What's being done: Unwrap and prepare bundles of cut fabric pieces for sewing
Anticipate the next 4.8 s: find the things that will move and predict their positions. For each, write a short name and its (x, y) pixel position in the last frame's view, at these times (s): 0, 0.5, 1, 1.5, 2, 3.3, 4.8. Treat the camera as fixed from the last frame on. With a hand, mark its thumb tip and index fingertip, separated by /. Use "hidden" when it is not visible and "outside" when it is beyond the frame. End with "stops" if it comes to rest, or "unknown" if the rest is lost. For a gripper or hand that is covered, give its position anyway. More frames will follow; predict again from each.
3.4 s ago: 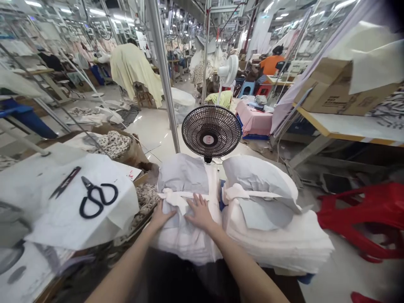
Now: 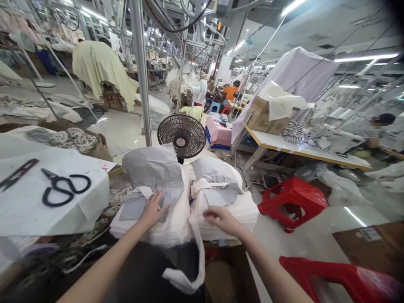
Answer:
white fabric tie strip: (197, 236) (191, 183) (191, 183) (191, 183) (191, 183) hidden hidden
white fabric tie strip: (203, 184) (208, 181) (209, 185) (210, 190) (207, 187) (199, 189) (199, 189)
crumpled grey paper sheet: (153, 178) (153, 178) (153, 178) (153, 178) (153, 178) (155, 182) (164, 182)
left hand: (166, 204)/(161, 192) (159, 192)/(154, 179) (207, 195)/(209, 183) unknown
right hand: (208, 206)/(203, 204) (211, 179)/(209, 183) (209, 189)/(207, 192) (203, 198)/(202, 203) (210, 191)/(208, 185) (169, 193)/(162, 191) (169, 204)/(165, 196)

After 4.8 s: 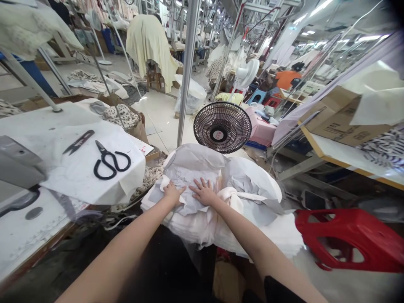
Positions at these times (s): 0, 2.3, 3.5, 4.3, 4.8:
white fabric tie strip: (232, 195) (339, 273) hidden hidden hidden
crumpled grey paper sheet: (193, 173) (190, 173) (195, 196) (175, 210) (163, 220)
crumpled grey paper sheet: (252, 187) (252, 187) (252, 186) (300, 213) (213, 233)
left hand: (185, 206)/(185, 187) (196, 209)/(199, 202) (182, 210)/(177, 197) unknown
right hand: (193, 196)/(190, 186) (381, 267)/(381, 266) (271, 196)/(273, 197) (343, 189)/(356, 179) unknown

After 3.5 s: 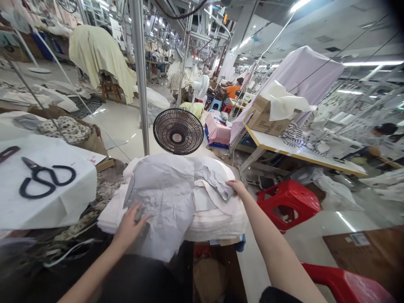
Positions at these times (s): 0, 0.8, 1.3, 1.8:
crumpled grey paper sheet: (162, 200) (142, 221) (129, 235) (141, 244)
crumpled grey paper sheet: (212, 178) (213, 178) (171, 224) (146, 251)
right hand: (226, 183)/(228, 184) (230, 155)/(234, 148) unknown

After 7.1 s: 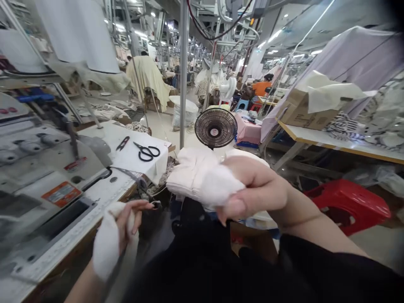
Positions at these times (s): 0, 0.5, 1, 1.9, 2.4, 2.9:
white fabric tie strip: hidden (2, 282) outside outside outside outside

